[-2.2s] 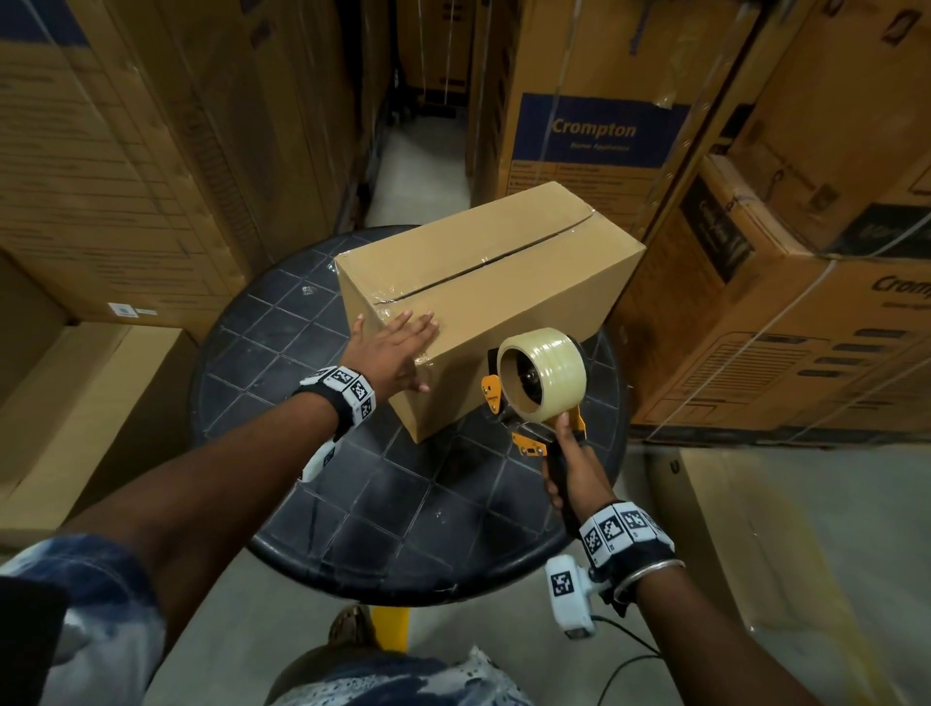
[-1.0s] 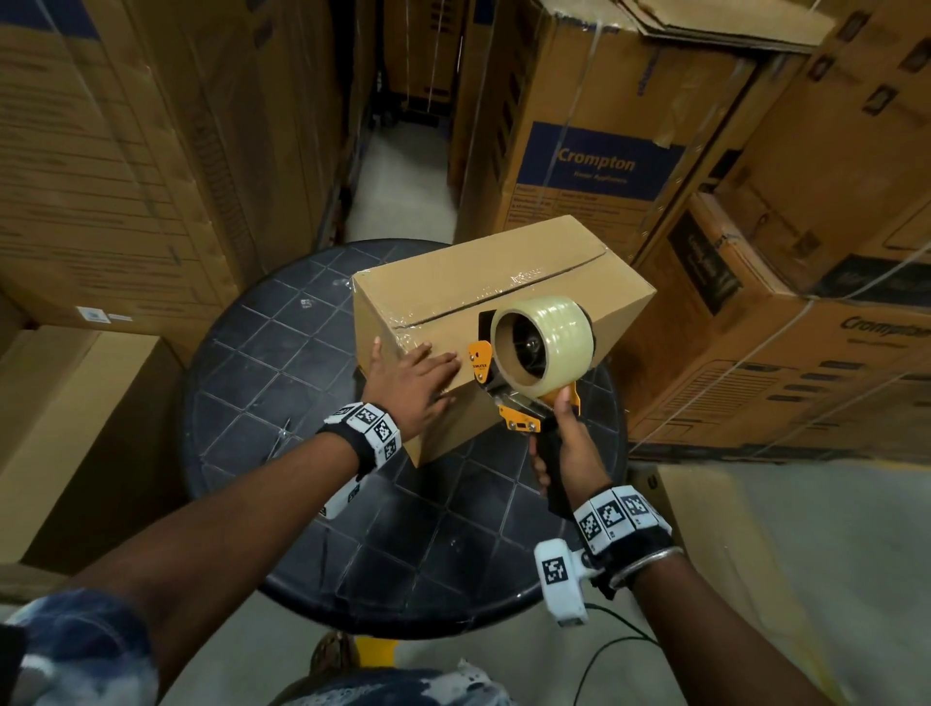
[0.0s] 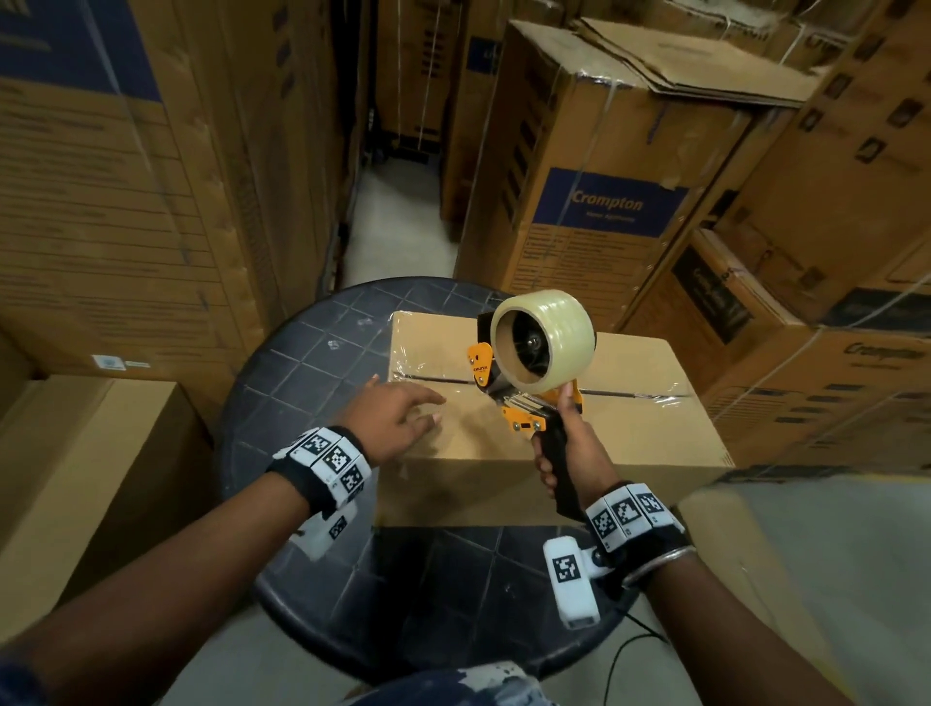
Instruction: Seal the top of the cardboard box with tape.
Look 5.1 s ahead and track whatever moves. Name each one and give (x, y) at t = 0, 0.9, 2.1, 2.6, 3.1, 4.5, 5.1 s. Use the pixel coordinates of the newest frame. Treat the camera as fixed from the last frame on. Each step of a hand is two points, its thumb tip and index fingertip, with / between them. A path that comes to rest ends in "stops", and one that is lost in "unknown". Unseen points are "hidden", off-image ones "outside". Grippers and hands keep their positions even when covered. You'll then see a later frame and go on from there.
plain cardboard box: (541, 422) (487, 425) stops
orange tape dispenser with roll: (534, 373) (717, 346) (749, 352) (742, 357) (747, 360) (765, 359) (766, 366)
left hand: (440, 410)/(445, 397) (627, 306)/(651, 344) (684, 367)/(682, 372) (673, 371)/(675, 372) (663, 387)/(674, 386) (647, 338)/(675, 403) (638, 318)/(647, 379)
right hand: (571, 380)/(536, 451) (755, 356)/(700, 417) (784, 363)/(717, 423) (771, 372)/(712, 430) (765, 364)/(701, 420) (787, 370)/(724, 427) (791, 379)/(731, 437)

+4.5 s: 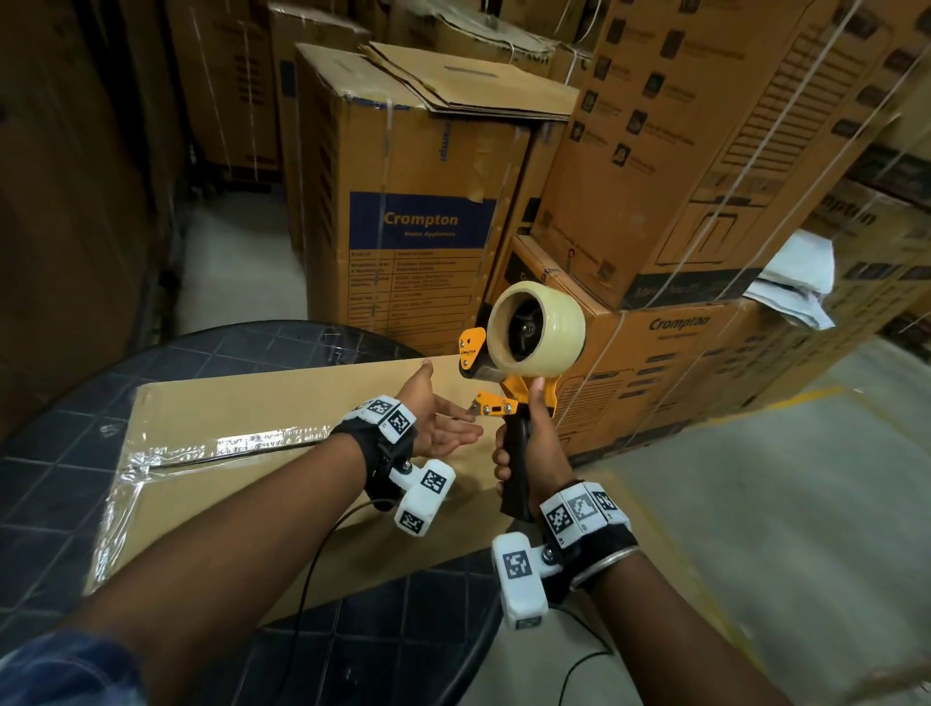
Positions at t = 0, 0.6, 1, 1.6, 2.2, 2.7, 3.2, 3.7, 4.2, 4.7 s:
orange tape dispenser with roll: (524, 371) (527, 377) (539, 366) (547, 345) (552, 338) (557, 337) (554, 346) (549, 358) stops
left hand: (430, 364)/(472, 425) (420, 345)/(449, 404) (463, 350)/(477, 373) (484, 353)/(490, 356) (492, 337)/(497, 352) (498, 328)/(502, 351) (488, 352)/(493, 356) (479, 358)/(477, 351) (474, 349)/(470, 348) (484, 342)/(473, 344)
right hand: (543, 378)/(500, 448) (550, 386)/(511, 456) (567, 367)/(530, 439) (573, 347)/(540, 410) (578, 342)/(548, 397) (583, 343)/(553, 395) (577, 351)/(548, 405) (570, 357)/(543, 419) (564, 358)/(541, 419) (563, 362)/(539, 419)

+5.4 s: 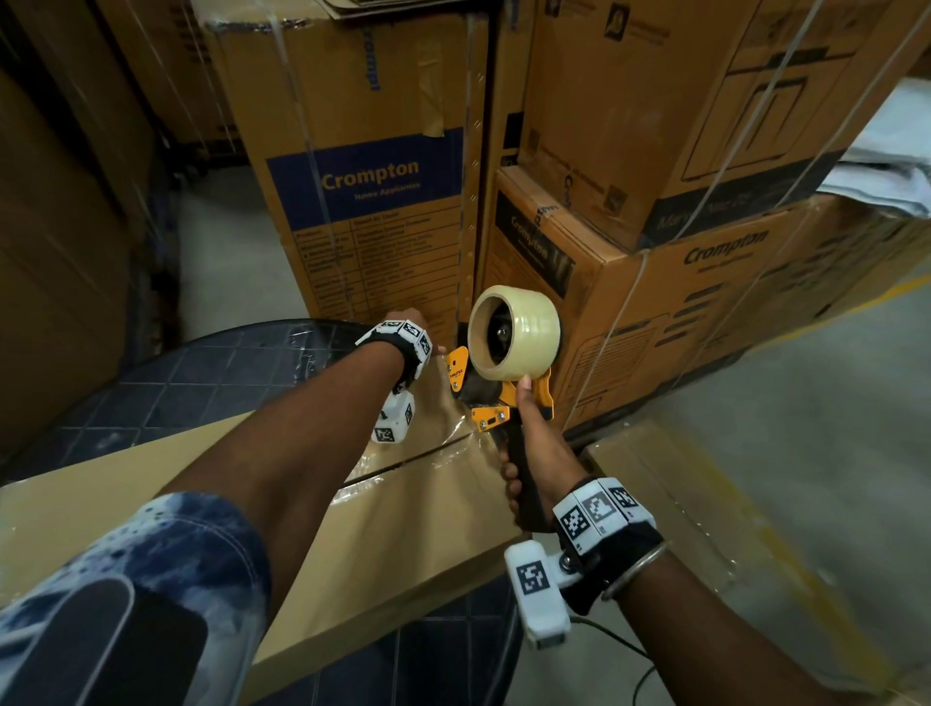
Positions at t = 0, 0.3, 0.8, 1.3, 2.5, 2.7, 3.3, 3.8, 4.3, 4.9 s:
plain cardboard box: (276, 542) (276, 542) (275, 544) (278, 544) (268, 548) (266, 550) (247, 543) (249, 544) (246, 549) (227, 561)
orange tape dispenser with roll: (508, 376) (506, 377) (506, 390) (526, 423) (551, 471) (546, 471) (529, 454) (557, 490) (560, 499) (552, 530)
left hand: (438, 358)/(417, 351) (443, 349)/(424, 348) (451, 357)/(427, 357) (455, 364)/(457, 357) (468, 418)/(482, 421) (471, 431)/(474, 421) (441, 408)/(454, 404) (463, 439)/(479, 437) (483, 468)/(481, 445) (475, 485)/(480, 471)
right hand: (520, 375)/(506, 453) (520, 375)/(508, 454) (524, 383)/(518, 470) (546, 418)/(536, 505) (579, 470)/(563, 564) (575, 469)/(559, 565) (563, 448)/(551, 543) (587, 491)/(577, 586) (598, 501)/(583, 596) (587, 540)/(574, 622)

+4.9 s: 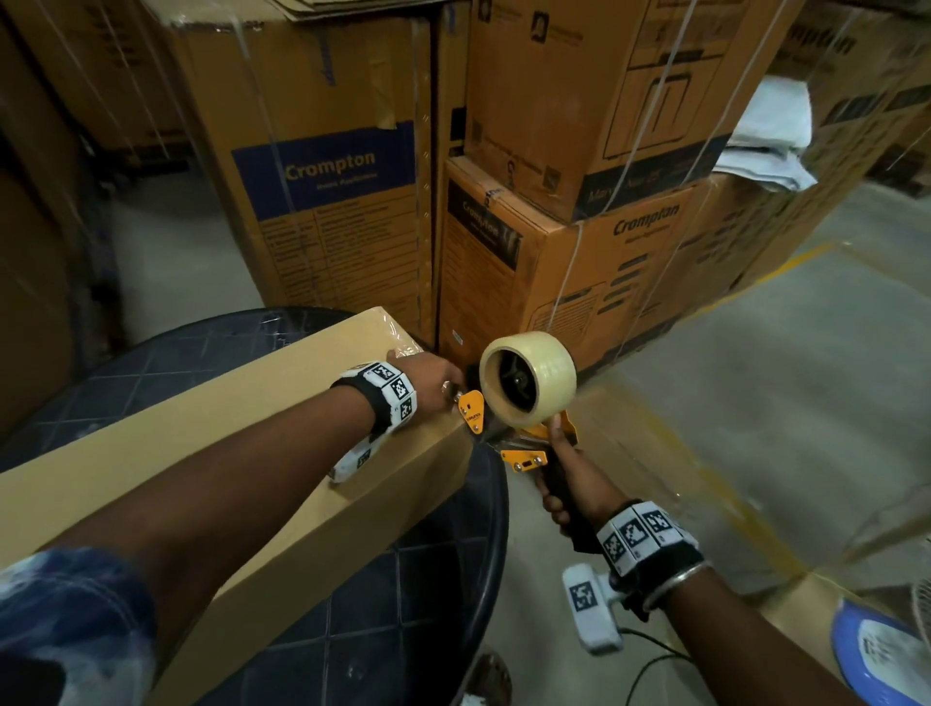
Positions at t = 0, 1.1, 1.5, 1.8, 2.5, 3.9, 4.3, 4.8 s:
plain cardboard box: (244, 495) (136, 517) (127, 525) (124, 515) (126, 520) (134, 515) (147, 509) (137, 513)
orange tape dispenser with roll: (522, 416) (453, 446) (453, 454) (451, 458) (451, 464) (450, 431) (432, 423) (439, 430)
left hand: (457, 406)/(459, 398) (366, 402)/(381, 393) (403, 419)/(392, 419) (402, 425)/(403, 423) (395, 432)/(411, 398) (391, 422)/(398, 415) (393, 407)/(379, 374) (382, 444)/(384, 413)
right hand: (548, 412)/(545, 487) (485, 442)/(488, 508) (480, 448)/(476, 503) (477, 451)/(476, 508) (475, 455)/(472, 507) (459, 432)/(456, 491) (441, 423)/(440, 475) (450, 433)/(431, 478)

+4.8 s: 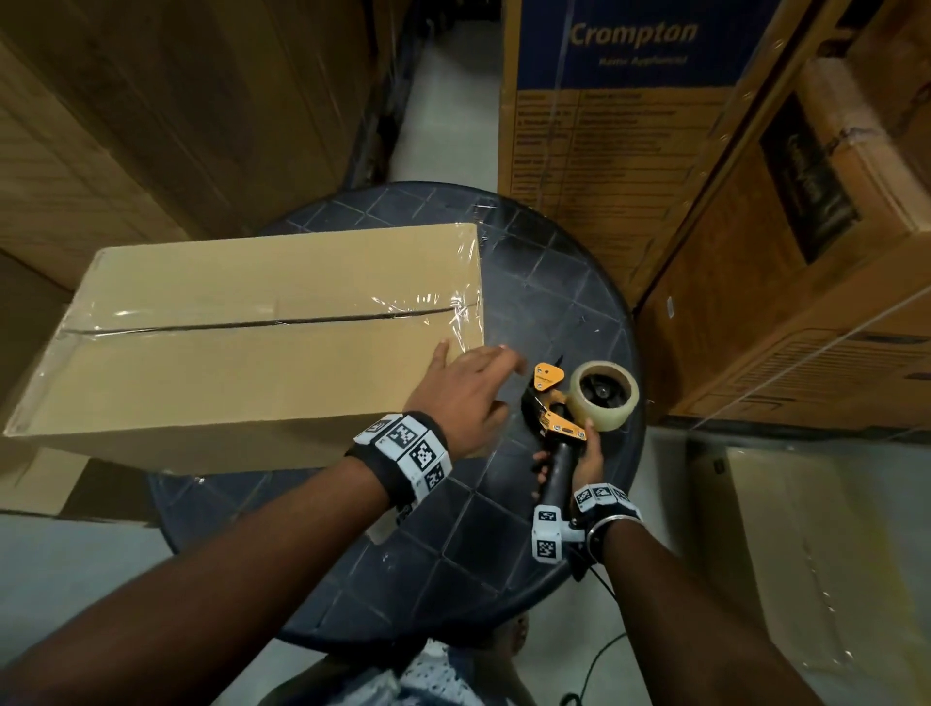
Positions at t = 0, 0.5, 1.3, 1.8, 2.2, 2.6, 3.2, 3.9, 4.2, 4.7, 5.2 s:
plain cardboard box: (269, 346) (261, 352) (233, 359) (234, 361) (235, 357) (248, 350) (259, 351) stops
left hand: (500, 402)/(520, 370) (515, 420)/(486, 313) (438, 384)/(453, 323) (435, 380)/(463, 336) (439, 344)/(459, 330) (461, 317)/(466, 297) (468, 278)/(470, 265) (470, 292)/(465, 240) (472, 288)/(462, 241) (455, 289)/(462, 240) (457, 294)/(460, 247)
right hand: (588, 421)/(541, 454) (589, 423)/(573, 462) (490, 347)/(487, 335) (473, 385)/(483, 363) (478, 362)/(494, 317) (453, 351)/(480, 293) (475, 298)/(485, 256) (466, 278)/(480, 208) (465, 278)/(476, 220) (466, 264)/(467, 226) (472, 286)/(473, 246)

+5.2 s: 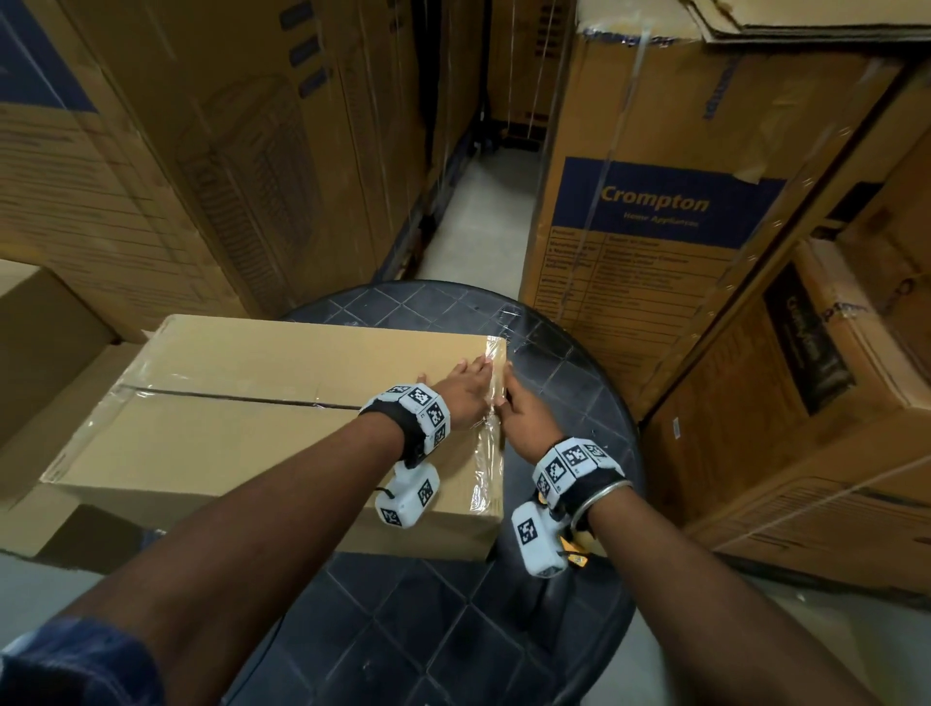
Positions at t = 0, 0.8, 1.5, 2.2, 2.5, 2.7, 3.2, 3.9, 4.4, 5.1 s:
plain cardboard box: (294, 431) (290, 434) (288, 434) (303, 439) (299, 439) (296, 439) (286, 438) (267, 437) (223, 441) (197, 440)
left hand: (484, 404)/(491, 361) (361, 444)/(366, 399) (311, 448)/(325, 417) (215, 429)/(211, 386) (211, 407)/(226, 389) (179, 403)/(190, 386) (169, 435)/(191, 391) (142, 421)/(132, 361) (123, 410)/(154, 393) (82, 439)/(134, 397)
right hand: (496, 397)/(502, 360) (440, 436)/(467, 398) (407, 450)/(444, 408) (408, 445)/(466, 403) (393, 441)/(465, 407) (396, 437)/(469, 408) (296, 432)/(377, 407) (206, 434)/(284, 402) (44, 461)/(155, 409) (68, 498)/(135, 412)

